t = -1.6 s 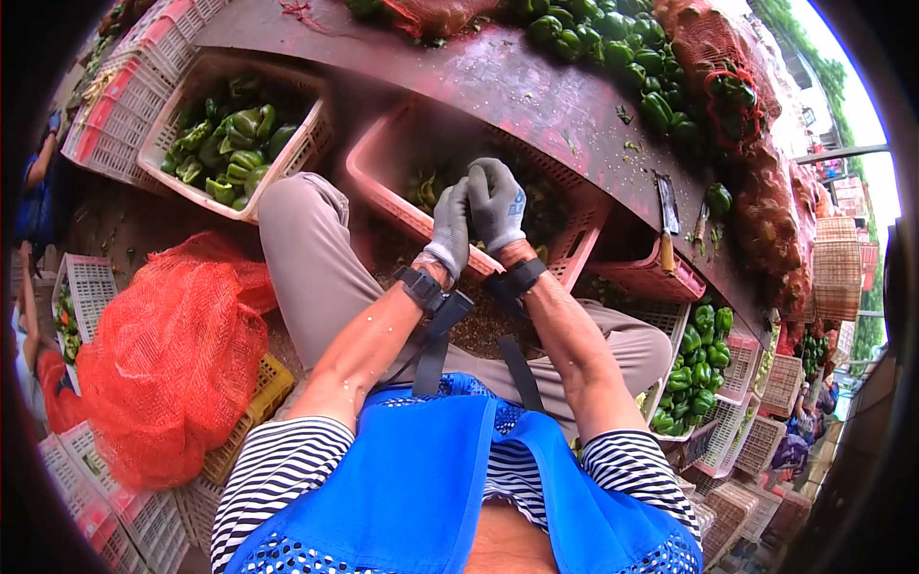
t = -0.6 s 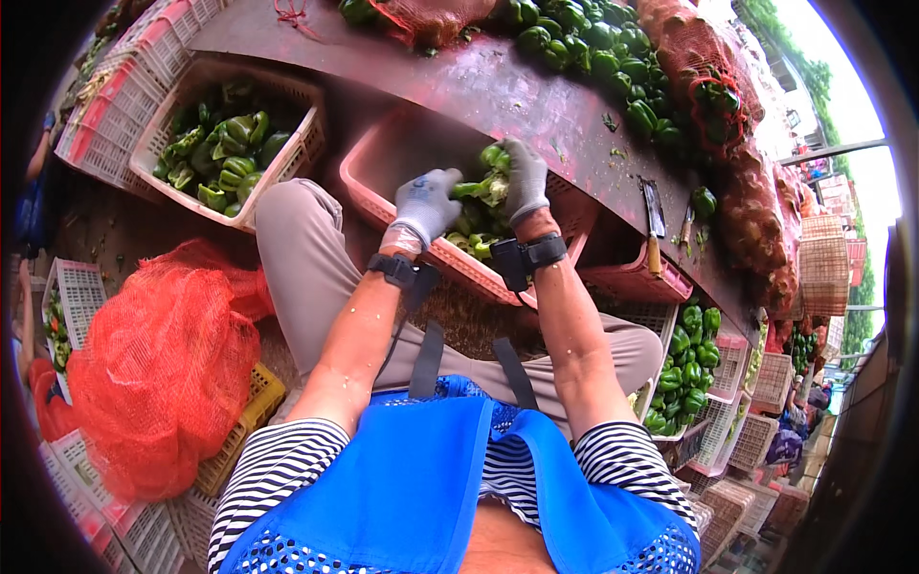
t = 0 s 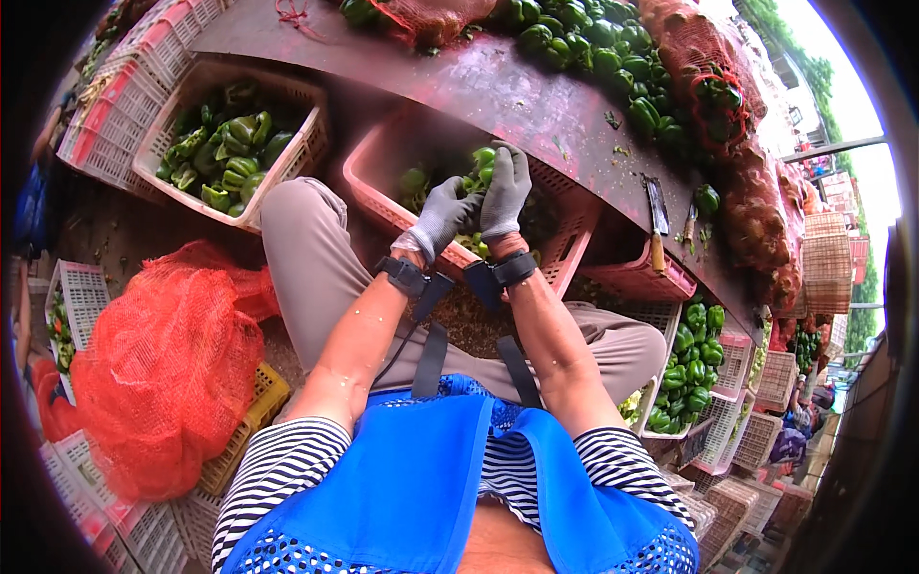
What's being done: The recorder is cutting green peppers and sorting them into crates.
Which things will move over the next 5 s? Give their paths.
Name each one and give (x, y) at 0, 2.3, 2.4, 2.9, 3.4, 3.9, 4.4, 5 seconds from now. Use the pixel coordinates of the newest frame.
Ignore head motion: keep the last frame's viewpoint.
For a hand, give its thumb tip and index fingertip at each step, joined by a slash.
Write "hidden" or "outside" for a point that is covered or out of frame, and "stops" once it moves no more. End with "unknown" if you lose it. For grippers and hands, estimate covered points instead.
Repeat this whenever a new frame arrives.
green bell pepper: hidden (770, 200) (770, 200) (723, 148) (696, 125) (573, 189) (441, 218) (442, 231)
left hand: (486, 185)/(477, 193) (561, 223)/(564, 189) (574, 230)/(576, 209) (600, 182)/(608, 164) (576, 189)/(584, 174) (534, 170)/(551, 179) (427, 231)/(453, 231) (433, 224)/(454, 230)
right hand: (501, 148)/(493, 142) (679, 299)/(682, 288) (679, 372)/(686, 361) (709, 196)/(721, 197) (663, 118)/(681, 118) (553, 198)/(559, 153) (434, 234)/(437, 216) (454, 199)/(456, 203)

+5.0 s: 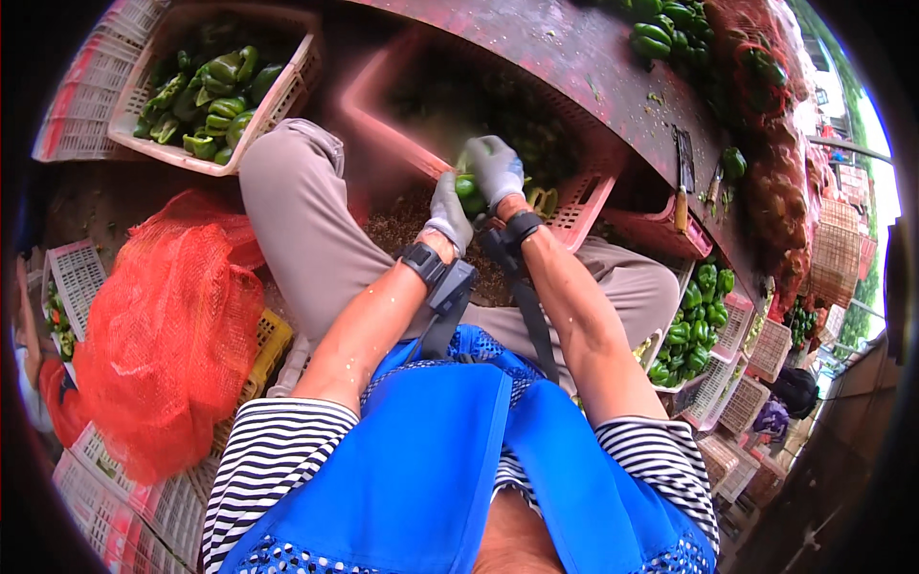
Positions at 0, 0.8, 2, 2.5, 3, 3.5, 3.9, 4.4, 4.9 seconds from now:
green bell pepper: (470, 189) (640, 202) (649, 162) hidden hidden hidden hidden hidden hidden
light green bell pepper: (734, 162) (734, 162) (734, 162) (734, 162) (734, 162) (734, 162) (734, 162) (732, 160) (625, 141)
left hand: (450, 165)/(473, 172) (501, 161)/(504, 116) (550, 182)/(549, 157) (624, 258)/(657, 213) (582, 270)/(596, 257) (563, 242)/(566, 227) (553, 207)/(557, 186) (552, 210)/(551, 182) (612, 157)/(587, 122)
right hand: (475, 139)/(476, 142) (634, 149)/(611, 141) (638, 134)/(625, 121) (681, 285)/(691, 266) (622, 454)/(634, 456) (696, 328)/(698, 324) (729, 198)/(738, 200) (733, 143)/(739, 150) (651, 125)/(619, 112)

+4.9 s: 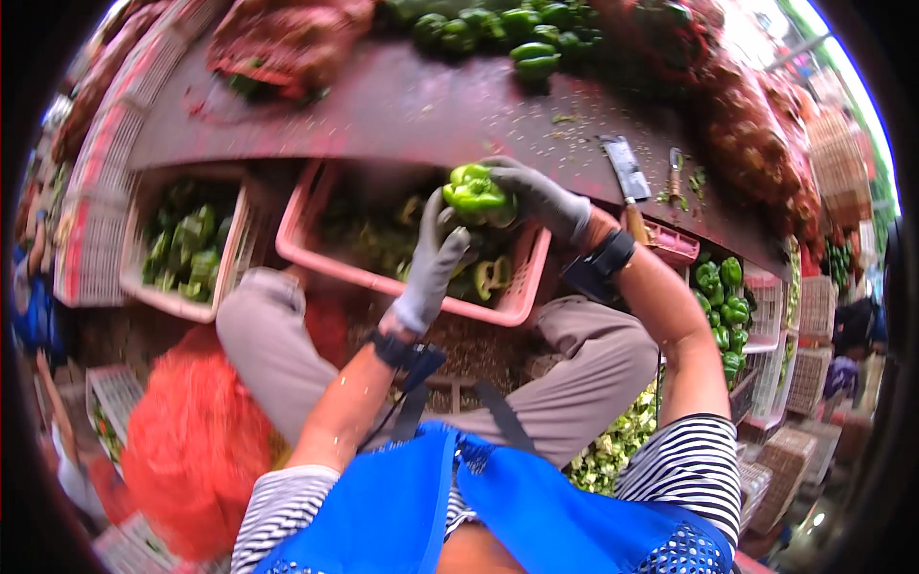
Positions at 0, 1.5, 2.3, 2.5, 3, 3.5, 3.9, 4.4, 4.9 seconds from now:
light green bell pepper: (478, 194) (419, 266) (345, 203) (345, 227) (335, 235) (326, 243) (319, 248) stops
pale green pepper core: hidden hidden hidden hidden (409, 271) (412, 250) (677, 297) hidden hidden
left hand: (450, 226)/(435, 195) (394, 286)/(396, 252) (343, 201)/(311, 183) (345, 223)/(320, 204) (368, 229)/(358, 214) (365, 231)/(356, 213) (387, 263)/(379, 242) (397, 269)/(385, 253) (401, 247)/(385, 238)
right hand: (493, 162)/(469, 165) (432, 215)/(423, 220) (439, 266)/(425, 254) (421, 277)/(405, 278) (424, 277)/(418, 280) (408, 250)/(410, 246) (672, 304)/(675, 289) (627, 501)/(632, 496) (694, 226)/(706, 215)

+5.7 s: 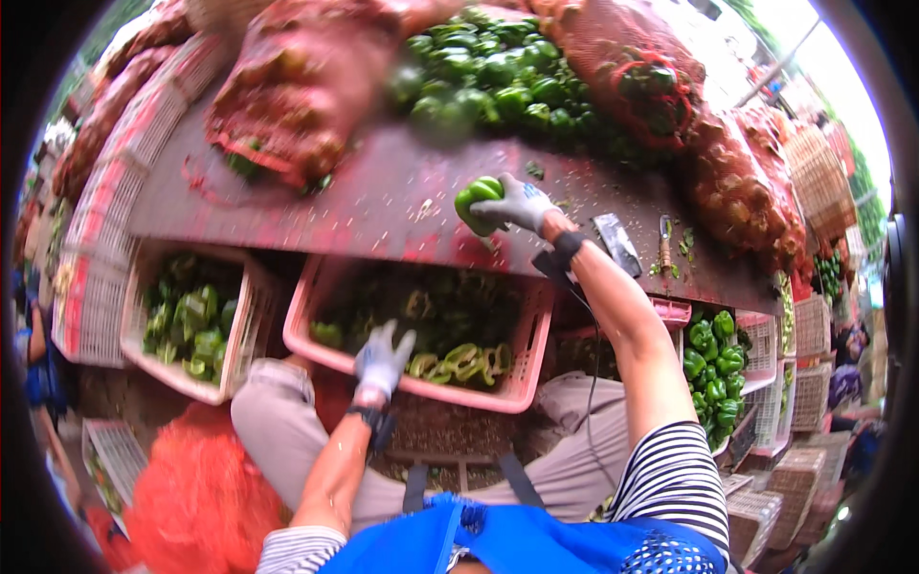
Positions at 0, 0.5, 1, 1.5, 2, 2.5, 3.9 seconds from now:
long green bell pepper: (481, 204) (405, 412) (391, 400) (381, 379) (391, 401) (366, 392) (402, 359)
left hand: (409, 334)/(394, 319) (369, 392)/(398, 384) (379, 384)/(393, 386) (381, 380)/(376, 375) (371, 388)/(395, 388) (339, 373)/(363, 362) (411, 358)/(385, 324)
right hand: (476, 211)/(492, 189) (371, 394)/(384, 385) (379, 382)/(383, 372) (376, 349)/(386, 354) (404, 356)/(406, 348) (391, 412)/(373, 380) (658, 399)/(665, 386)

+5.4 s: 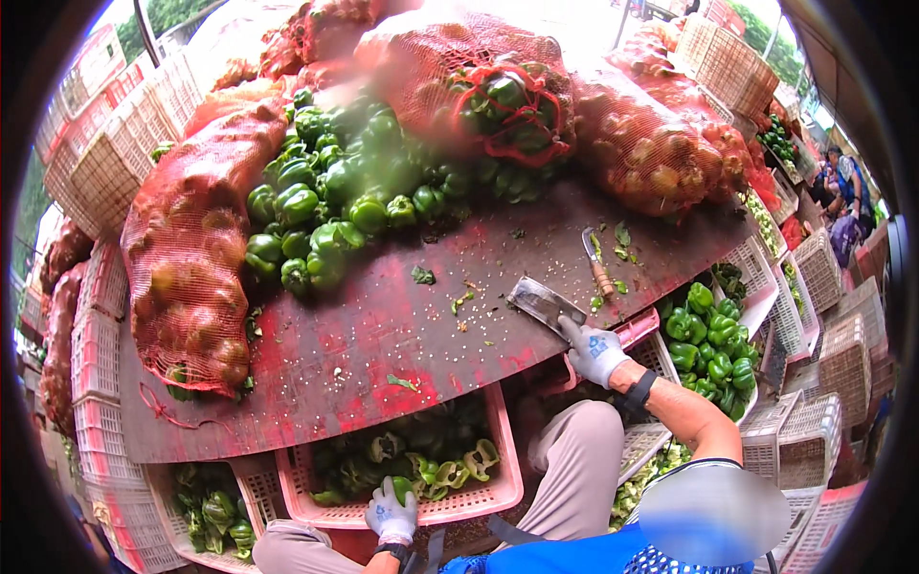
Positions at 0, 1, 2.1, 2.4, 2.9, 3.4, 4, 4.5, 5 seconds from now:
cleaver with wooden handle: (550, 309) (490, 265) (582, 249) (553, 260) (462, 361) (438, 356) (411, 359) (564, 287) (554, 256)
large green bell pepper: hidden (508, 229) (508, 229) (508, 282) (424, 354) (411, 362) (399, 351) (395, 357) (373, 357)
small green bell pepper: hidden hidden (553, 282) (553, 282) (553, 282) (553, 282) (553, 282) (548, 295) (503, 322)
left hand: (405, 493)/(382, 478) (404, 494)/(382, 479) (487, 363)/(475, 328) (527, 285)/(495, 260) (397, 341)/(386, 343) (401, 351)/(385, 350) (375, 349)/(363, 349) (378, 348)/(368, 349) (338, 369)/(332, 369)
right hand: (569, 347)/(566, 312) (506, 297)/(503, 285) (593, 285)/(595, 271) (566, 292)/(564, 274) (469, 408)/(468, 399) (446, 397)/(449, 387) (430, 399)/(434, 378) (570, 326)/(572, 311) (550, 299)/(554, 286)

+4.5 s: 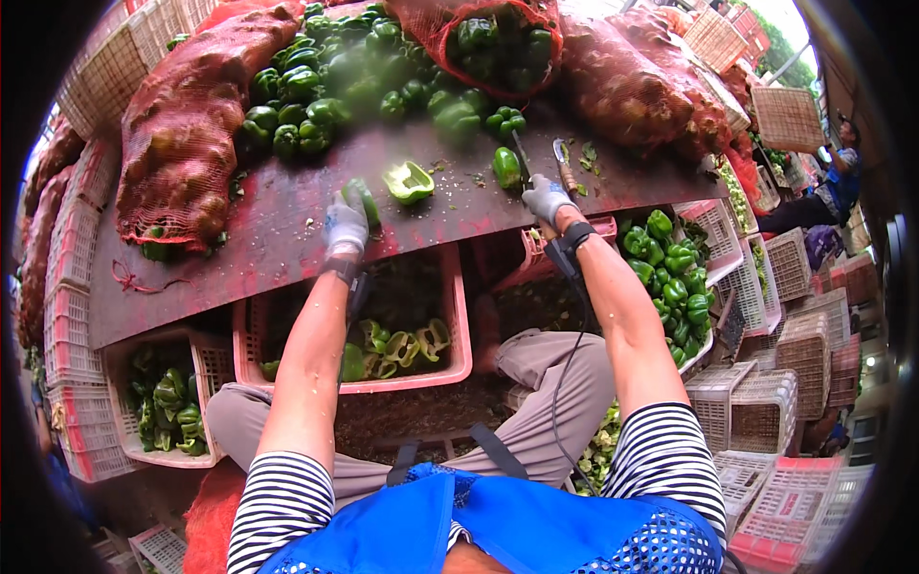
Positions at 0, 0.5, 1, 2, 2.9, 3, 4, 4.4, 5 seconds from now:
cleaver with wooden handle: (521, 161) (513, 126) (424, 138) (517, 114) (467, 114) (460, 111) (420, 65) (405, 95) (431, 85)
large green bell pepper: (362, 202) (338, 198) stops
small green bell pepper: (507, 168) (462, 172) stops
green bell pepper: (457, 122) (457, 122) (409, 138) (387, 143) stops
left hand: (349, 181)/(339, 193) (308, 205)/(302, 210) (309, 208)/(298, 213) (314, 204)/(306, 211) (316, 201)/(307, 207) (314, 202)/(305, 208) (309, 205)/(296, 212) (302, 211)/(289, 218) (318, 200)/(304, 206)
right hand: (524, 189)/(527, 182) (506, 153)/(512, 149) (431, 156)/(438, 154) (489, 130)/(489, 134) (473, 135)/(479, 135) (468, 136)/(474, 136) (421, 98)/(429, 92) (422, 123)/(424, 126) (425, 116)/(435, 114)

